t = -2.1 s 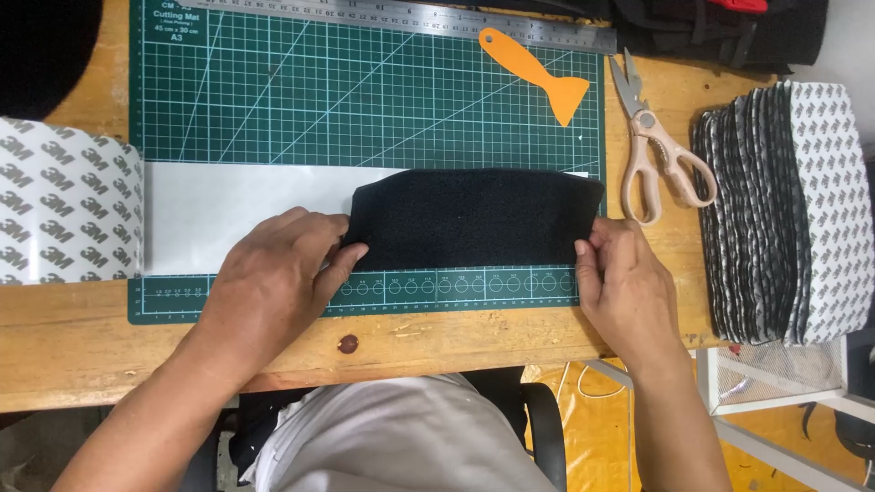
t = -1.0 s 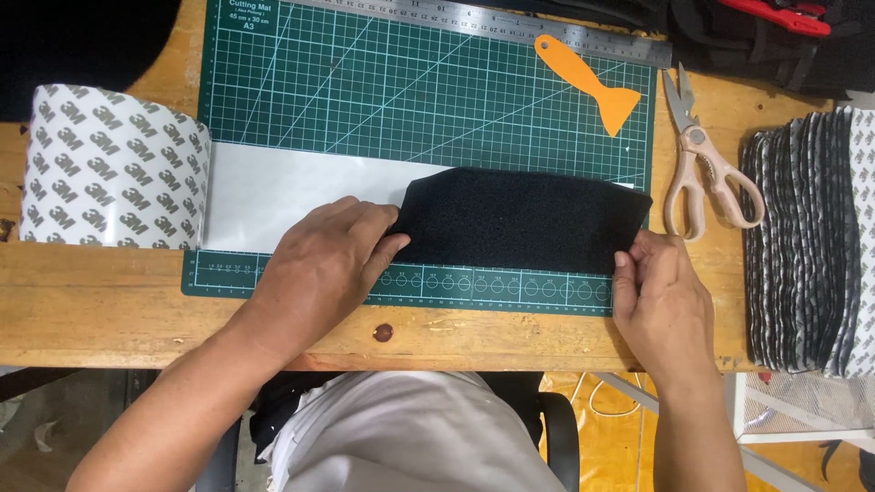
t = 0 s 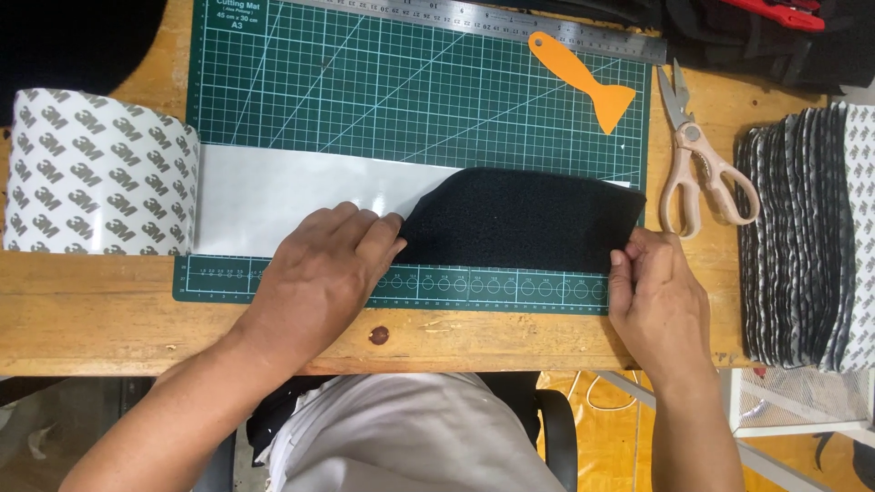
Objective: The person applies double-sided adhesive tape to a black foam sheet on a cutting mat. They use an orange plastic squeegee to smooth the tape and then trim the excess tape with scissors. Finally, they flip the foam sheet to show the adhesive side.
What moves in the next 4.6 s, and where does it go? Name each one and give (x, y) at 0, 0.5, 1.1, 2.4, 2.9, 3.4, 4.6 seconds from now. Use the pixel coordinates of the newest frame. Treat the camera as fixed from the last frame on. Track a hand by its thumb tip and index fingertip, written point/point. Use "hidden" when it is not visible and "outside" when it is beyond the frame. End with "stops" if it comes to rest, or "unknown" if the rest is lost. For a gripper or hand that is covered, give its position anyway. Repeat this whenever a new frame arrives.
right hand: (618, 259)/(640, 251) (617, 260)/(639, 248) (619, 259)/(648, 214) (624, 268)/(602, 221) (625, 268)/(606, 220) (615, 262)/(608, 218) (557, 264)/(591, 214)

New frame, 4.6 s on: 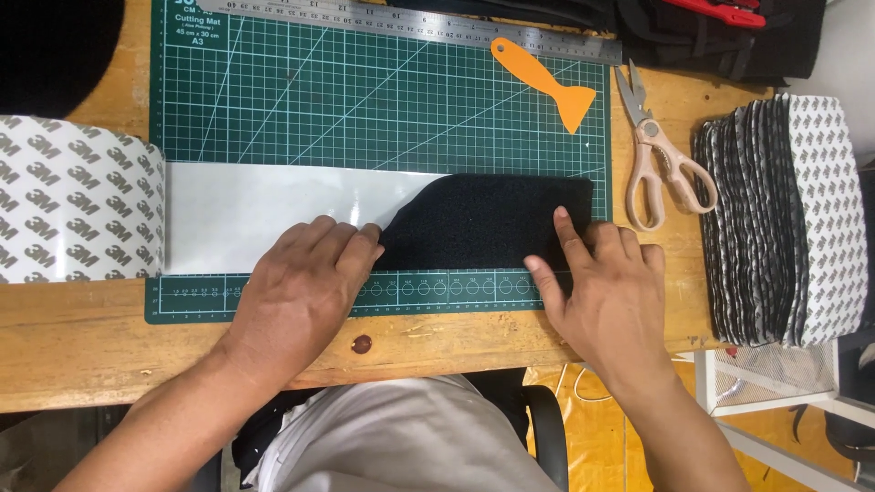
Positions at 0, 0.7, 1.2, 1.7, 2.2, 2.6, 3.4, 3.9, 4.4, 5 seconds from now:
left hand: (377, 249)/(371, 232) (374, 251)/(371, 232) (363, 248)/(369, 238) (354, 250)/(370, 233) (350, 250)/(371, 234) (351, 250)/(373, 232) (377, 251)/(373, 236) (379, 255)/(372, 233) (379, 250)/(372, 236) (383, 250)/(373, 251)
right hand: (531, 261)/(560, 210) (538, 249)/(562, 211) (520, 254)/(562, 215) (537, 269)/(445, 253) (502, 296)/(459, 260) (496, 300)/(422, 265) (566, 241)/(566, 197) (572, 223)/(584, 184) (496, 235)/(589, 180) (480, 246)/(585, 180)

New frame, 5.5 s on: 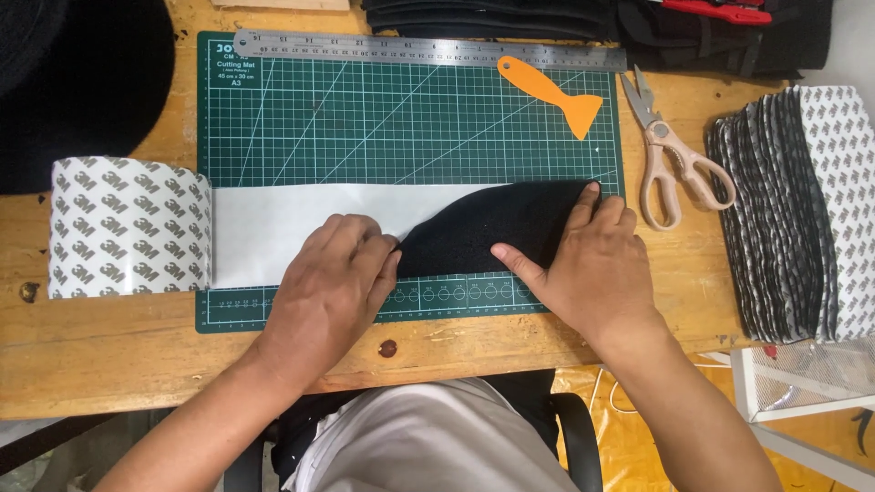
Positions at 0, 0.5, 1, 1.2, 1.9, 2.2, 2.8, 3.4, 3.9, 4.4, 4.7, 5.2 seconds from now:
left hand: (398, 257)/(391, 244) (423, 250)/(399, 235) (404, 228)/(399, 202) (403, 224)/(402, 204) (391, 200)/(378, 206) (389, 198)/(376, 204) (388, 197)/(369, 212) (387, 199)/(368, 211) (386, 201)/(367, 212) (384, 202)/(365, 215) (382, 199)/(363, 218) (388, 200)/(370, 211)
right hand: (496, 252)/(596, 183) (494, 251)/(597, 182) (494, 252)/(595, 181) (493, 252)/(594, 181) (498, 252)/(595, 182) (499, 252)/(596, 183) (499, 251)/(595, 184) (498, 252)/(593, 185) (498, 252)/(594, 185) (524, 232)/(598, 189) (560, 225)/(597, 189) (558, 240)/(526, 196)

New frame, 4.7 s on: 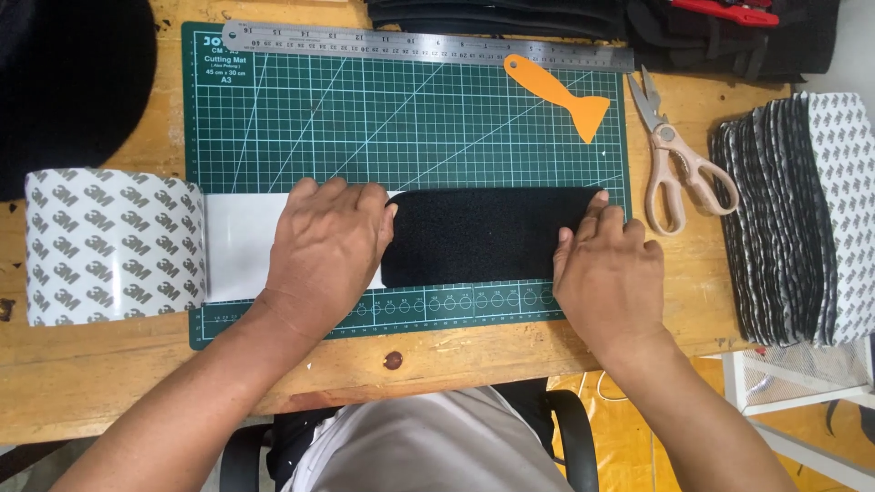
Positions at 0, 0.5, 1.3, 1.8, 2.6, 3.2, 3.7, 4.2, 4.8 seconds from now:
left hand: (386, 206)/(367, 226) (394, 207)/(374, 218) (393, 208)/(374, 216) (393, 209)/(376, 213) (385, 211)/(377, 207) (374, 217)/(409, 181) (383, 221)/(428, 189) (363, 216)/(417, 183) (455, 233)/(454, 164)
right hand: (567, 231)/(605, 195) (565, 247)/(533, 201) (545, 231)/(559, 198) (492, 238)/(509, 189) (495, 240)/(503, 186) (495, 239)/(504, 186) (499, 243)/(522, 182) (552, 232)/(590, 179) (528, 256)/(561, 179)

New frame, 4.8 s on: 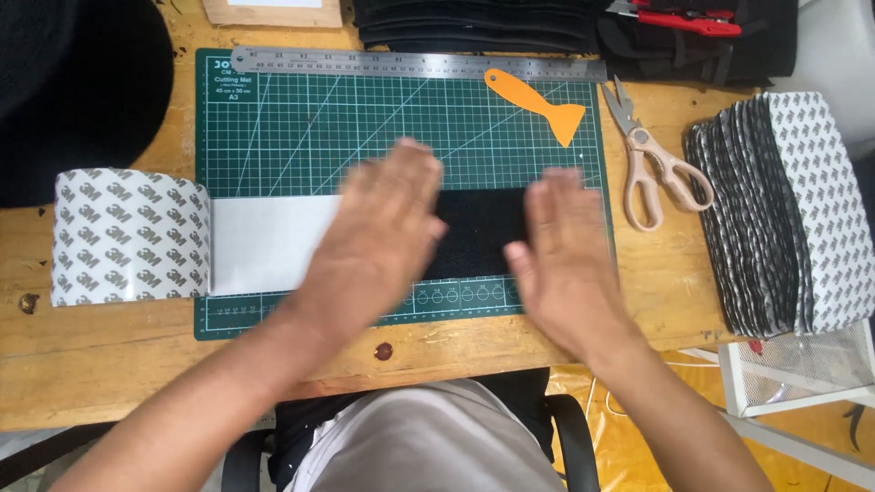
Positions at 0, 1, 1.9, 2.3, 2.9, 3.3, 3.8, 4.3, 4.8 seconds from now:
orange plastic squeegee: (539, 105) (539, 105) (505, 132) (430, 169) (593, 168) (601, 166) (430, 174) (479, 230) (655, 237)
left hand: (437, 227)/(436, 164) (450, 261)/(419, 183) (397, 254)/(392, 224) (407, 267)/(393, 220) (414, 261)/(392, 215) (414, 265)/(394, 210) (402, 274)/(401, 253) (397, 275)/(404, 257) (394, 280)/(402, 251)
right hand: (509, 249)/(535, 177) (560, 173)/(572, 160) (480, 147)/(486, 139) (407, 185)/(423, 184) (560, 177)/(574, 202) (565, 173)/(562, 206) (410, 187)/(418, 198) (458, 243)/(470, 264) (613, 239)/(633, 295)

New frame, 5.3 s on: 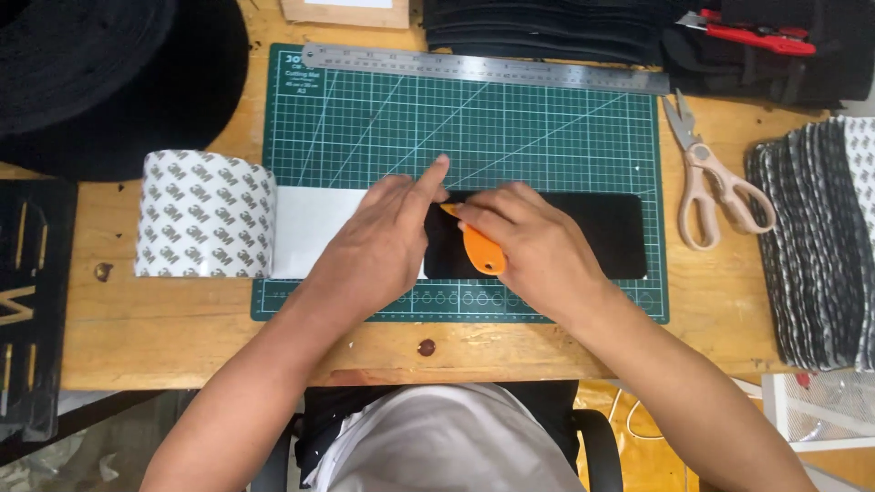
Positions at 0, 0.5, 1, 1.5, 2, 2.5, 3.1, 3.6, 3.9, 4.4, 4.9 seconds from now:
orange plastic squeegee: (476, 239) (474, 298) (514, 267) (574, 256) (643, 260) (530, 211) (698, 190) (465, 235) (458, 233) (456, 240) (459, 242)
left hand: (415, 223)/(444, 163) (399, 241)/(455, 169) (459, 257)/(454, 227) (459, 260)/(453, 225) (456, 268)/(453, 226) (454, 271)/(453, 227) (450, 266)/(452, 221) (409, 208)/(410, 135) (420, 208)/(420, 141) (426, 219)/(440, 157) (423, 225)/(445, 168)
right hand: (494, 229)/(457, 212) (483, 290)/(447, 267) (524, 255)/(485, 239) (542, 271)/(531, 256) (619, 266)/(613, 258) (500, 222)/(495, 221) (662, 194)/(664, 195) (480, 238)/(452, 201) (478, 223)/(447, 200) (466, 227)/(441, 202) (467, 233)/(441, 205)

